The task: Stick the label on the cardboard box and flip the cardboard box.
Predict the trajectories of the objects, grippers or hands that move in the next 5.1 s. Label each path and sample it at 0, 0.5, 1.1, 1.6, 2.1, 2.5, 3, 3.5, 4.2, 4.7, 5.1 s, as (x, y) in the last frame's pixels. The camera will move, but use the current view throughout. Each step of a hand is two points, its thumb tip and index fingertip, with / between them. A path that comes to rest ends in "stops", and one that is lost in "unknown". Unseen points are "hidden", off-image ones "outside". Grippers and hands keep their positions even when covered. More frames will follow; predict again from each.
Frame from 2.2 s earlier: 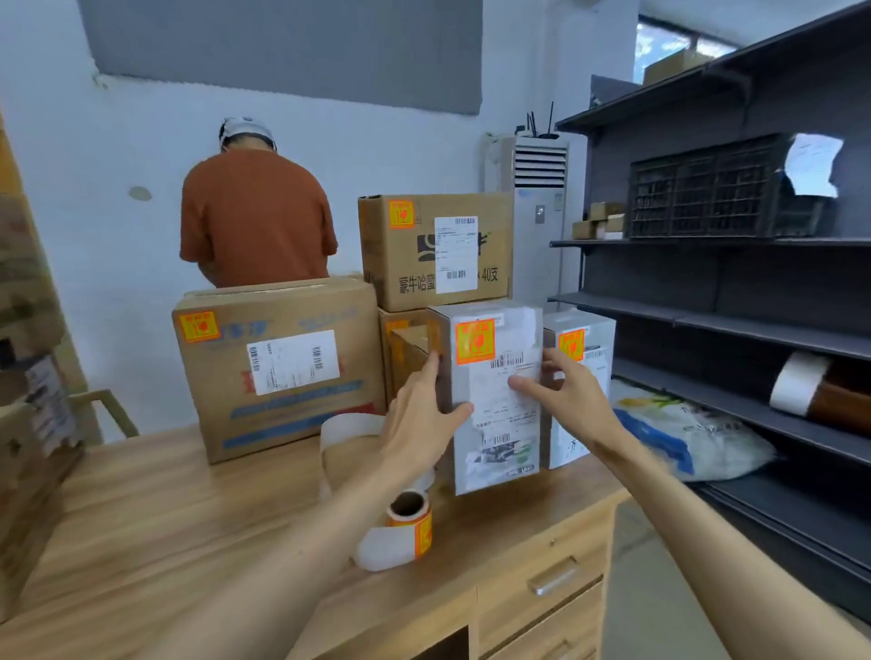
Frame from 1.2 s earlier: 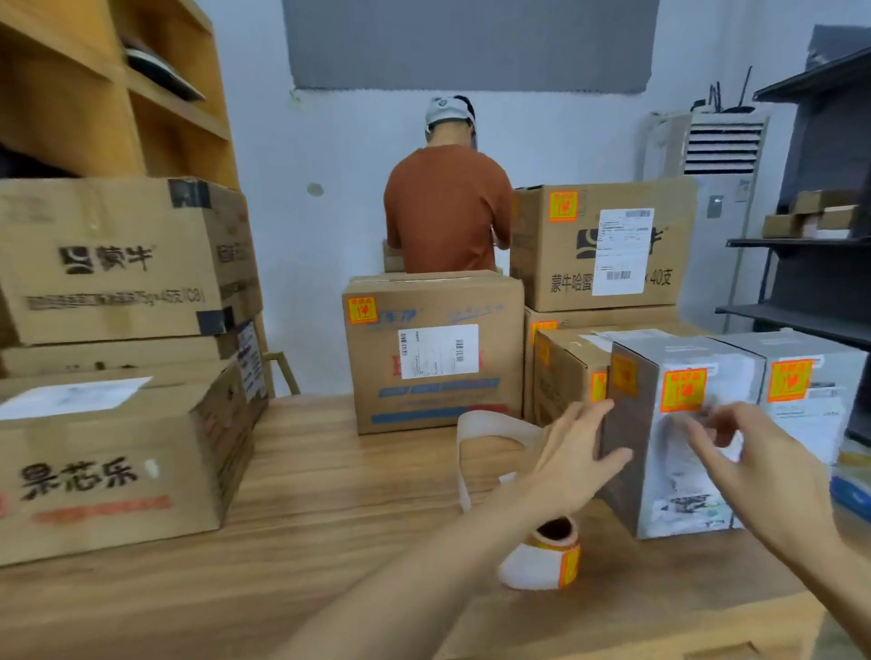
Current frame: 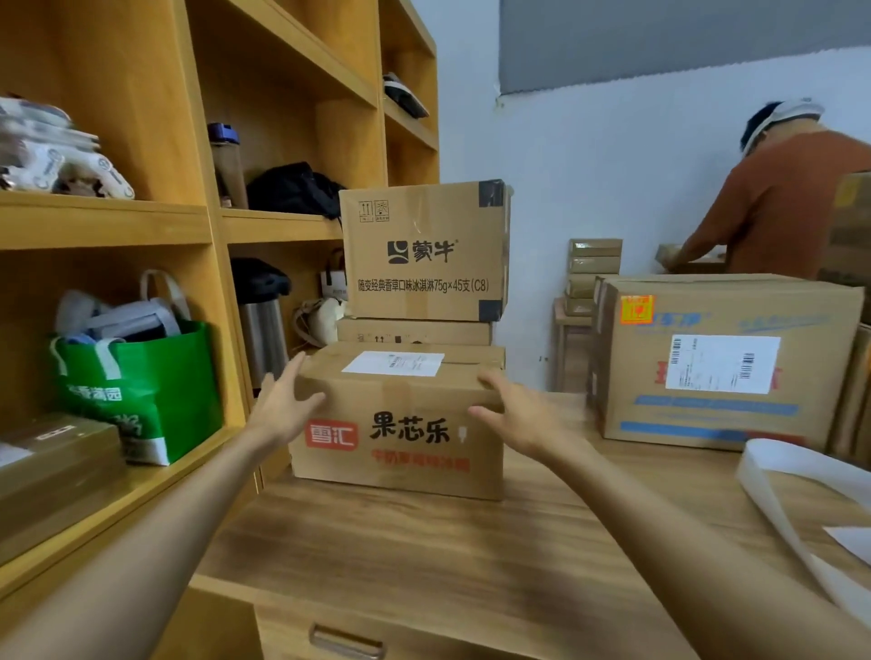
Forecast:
cardboard box with red logo and 果芯乐 print: (397, 422) (494, 440) (668, 469) (688, 478) stops
left hand: (325, 393)/(306, 353) (391, 426)/(393, 380) (535, 440)/(536, 397) (806, 530)/(809, 498) outside outside outside outside outside outside outside
right hand: (469, 405)/(477, 376) (601, 428)/(605, 398) (828, 467)/(815, 417) outside outside outside outside outside outside outside outside

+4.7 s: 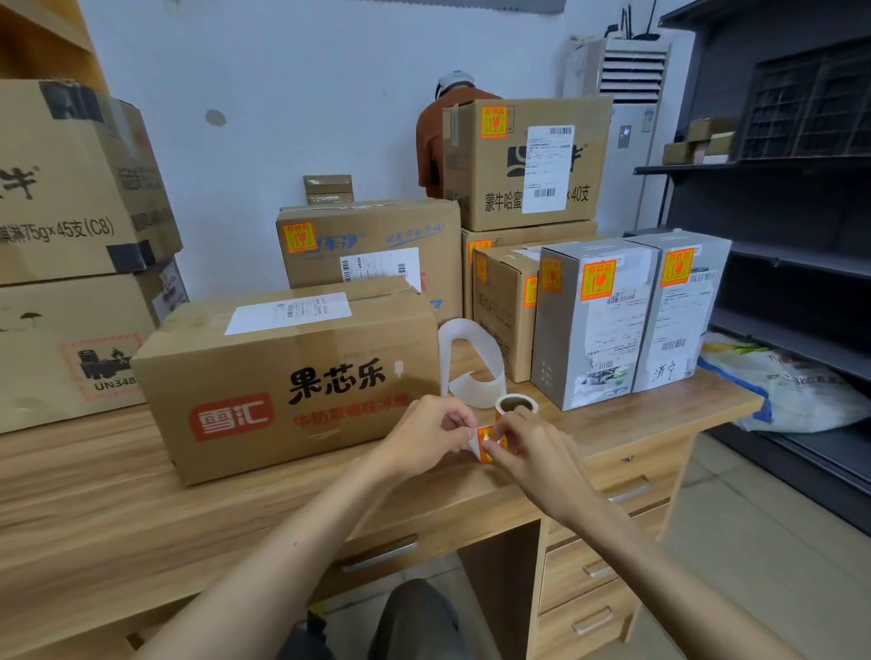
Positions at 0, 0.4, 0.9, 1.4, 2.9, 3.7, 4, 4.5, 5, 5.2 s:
orange fragile label: (490, 442) (491, 446) (493, 448) (493, 448) (503, 438) (544, 419) (460, 404) (322, 388) (227, 404) (191, 399)
left hand: (470, 428)/(474, 432) (474, 431)/(481, 439) (480, 431)/(493, 440) (481, 430)/(489, 438) (484, 421)/(488, 425) (480, 397)/(482, 389) (453, 375)/(450, 396) (301, 378)/(305, 387) (202, 400)/(205, 404) (165, 396)/(171, 397)
right hand: (481, 441)/(497, 441) (479, 440)/(498, 445) (483, 436)/(496, 444) (483, 440)/(493, 449) (511, 439)/(510, 448) (554, 427)/(563, 438) (469, 419)/(479, 423) (355, 380)/(368, 390) (251, 398)/(254, 403) (213, 390)/(220, 398)

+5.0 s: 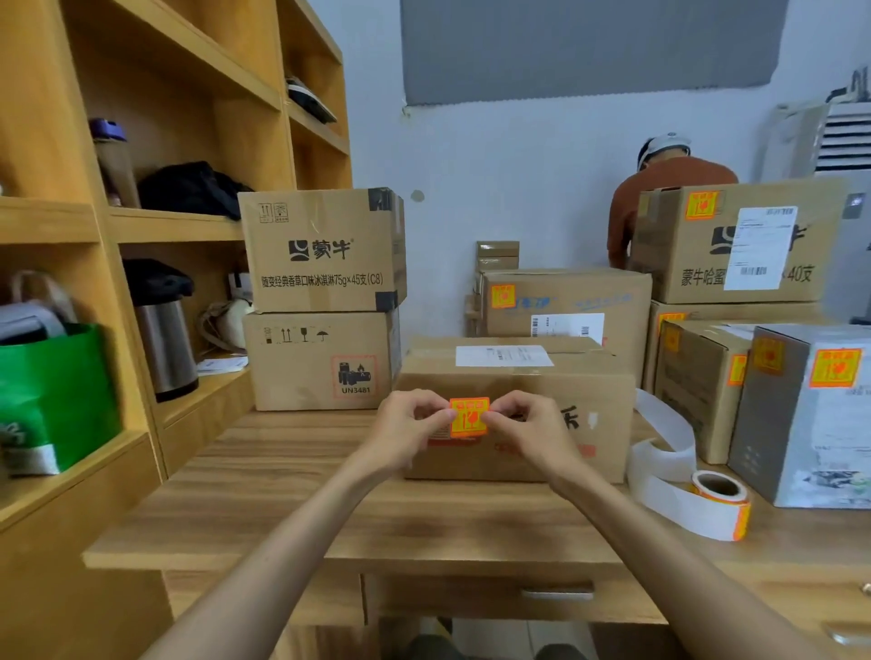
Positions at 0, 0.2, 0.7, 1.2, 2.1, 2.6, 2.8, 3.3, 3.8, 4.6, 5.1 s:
cardboard box with red logo and 果芯乐 print: (517, 411) (517, 411) (517, 411) (517, 411) (517, 411) (517, 411) (517, 411) (517, 411) (515, 404) (510, 426) (489, 446)
orange fragile label: (468, 416) (443, 408) (419, 399) stops
left hand: (452, 409)/(452, 414) (428, 402)/(429, 404) (410, 394)/(407, 403) (413, 391)/(409, 401) (414, 380)/(413, 360) (419, 392)/(411, 372) (421, 399)/(411, 372) (420, 407)/(410, 373) (415, 407)/(411, 371) (383, 357)/(390, 349) (391, 378)/(398, 379)
right hand: (483, 416)/(487, 420) (457, 405)/(462, 411) (432, 391)/(436, 398) (435, 388)/(438, 394) (432, 382)/(451, 365) (431, 387)/(450, 374) (429, 399)/(451, 375) (432, 402)/(454, 373) (436, 406)/(455, 376) (452, 420)/(459, 404) (474, 449)/(488, 399)

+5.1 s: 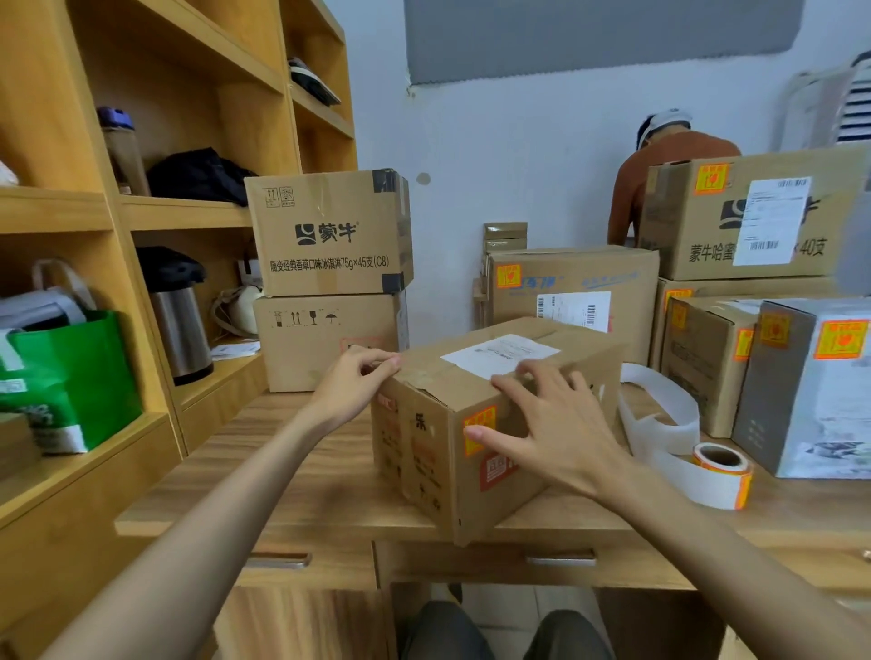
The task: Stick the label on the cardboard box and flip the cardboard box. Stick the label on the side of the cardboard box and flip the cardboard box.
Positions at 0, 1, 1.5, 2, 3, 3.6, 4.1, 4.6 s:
cardboard box with red logo and 果芯乐 print: (493, 419) (463, 411) (464, 395) stops
roll of orange labels with white backing strip: (721, 475) (721, 475) (721, 475) (721, 475) (706, 476) (684, 473) (684, 466) (686, 462)
orange fragile label: hidden hidden hidden hidden (711, 489) (676, 479) (669, 477) (663, 478)
left hand: (397, 356)/(404, 357) (409, 400)/(406, 375) (414, 375)/(412, 357) (557, 416)/(551, 409) (661, 468)/(657, 470) (639, 455)/(659, 424) (645, 461)/(652, 465) (649, 464)/(658, 470)
right hand: (477, 421)/(492, 375) (526, 384)/(511, 362) (521, 367)/(512, 350) (629, 403)/(635, 403) (705, 482)/(696, 462) (679, 475)/(688, 468) (674, 471)/(690, 466) (665, 483)/(687, 486)

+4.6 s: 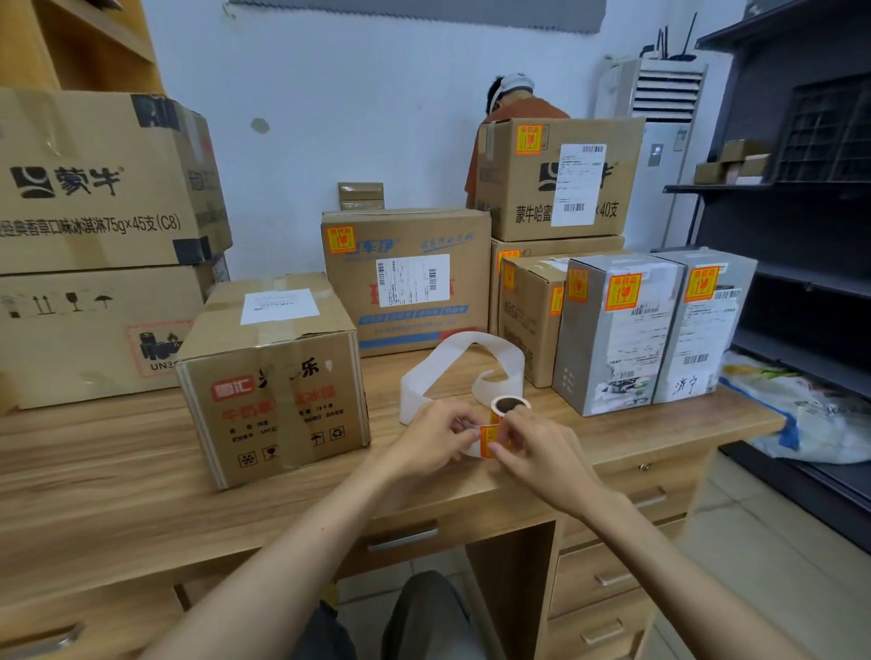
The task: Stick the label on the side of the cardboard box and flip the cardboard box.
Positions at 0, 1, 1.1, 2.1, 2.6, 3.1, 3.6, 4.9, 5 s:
orange fragile label: (490, 440) (499, 444) (501, 443) (433, 379) (305, 376) (228, 399) (217, 383) (224, 378) (224, 378)
left hand: (479, 427)/(487, 432) (485, 427)/(494, 431) (480, 425)/(490, 427) (432, 356)/(430, 375) (286, 372)/(284, 382) (195, 399)/(197, 405) (191, 379)/(190, 388) (197, 363)/(187, 345) (197, 362)/(188, 350)
right hand: (491, 444)/(509, 444) (499, 435)/(506, 445) (506, 438)/(512, 449) (445, 395)/(452, 400) (322, 376)/(343, 385) (251, 384)/(256, 381) (233, 374)/(242, 382) (231, 361)/(264, 340) (229, 358)/(262, 342)

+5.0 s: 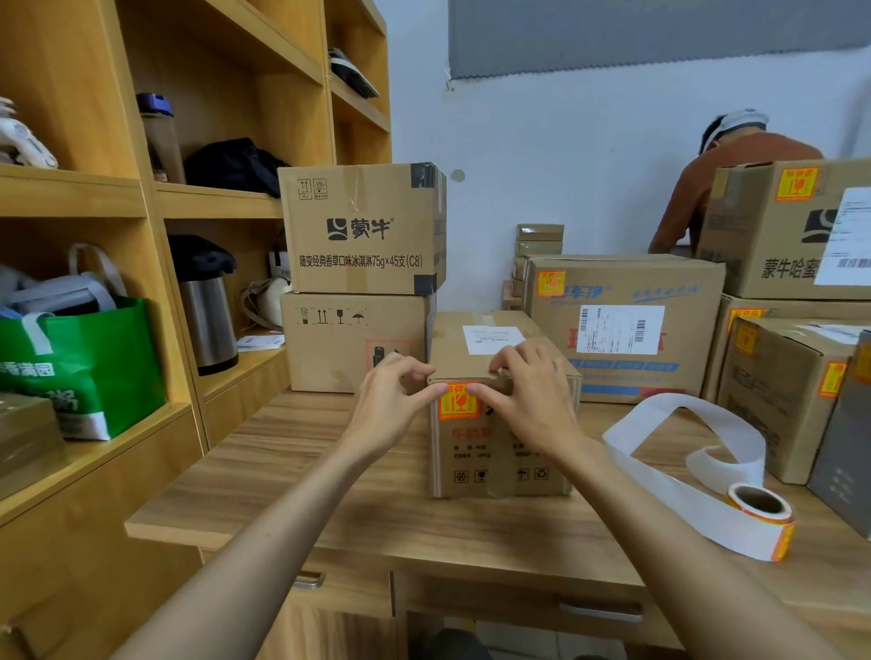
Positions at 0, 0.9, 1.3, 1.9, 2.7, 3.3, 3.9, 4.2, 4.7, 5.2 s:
cardboard box with red logo and 果芯乐 print: (502, 404) (502, 404) (501, 404) (453, 410) (442, 421) (472, 412) (617, 406) (651, 401) (657, 392) (657, 387)
orange fragile label: (459, 400) (458, 398) (459, 399) (394, 400) (394, 400) hidden hidden hidden hidden hidden
left hand: (445, 383)/(436, 371) (452, 416)/(433, 382) (444, 383)/(428, 389) (379, 386)/(384, 374) (403, 406)/(380, 369) (382, 394)/(371, 359) (514, 373)/(502, 340) (544, 366)/(539, 339) (559, 363)/(549, 334) (428, 317)/(426, 305)
right hand: (469, 384)/(493, 373) (472, 414)/(494, 374) (471, 390)/(492, 375) (482, 403)/(481, 375) (543, 325)/(567, 318) (556, 351)/(581, 349) (719, 360)/(750, 355) (725, 380)/(748, 367) (741, 381)/(754, 356) (577, 309)/(588, 312)

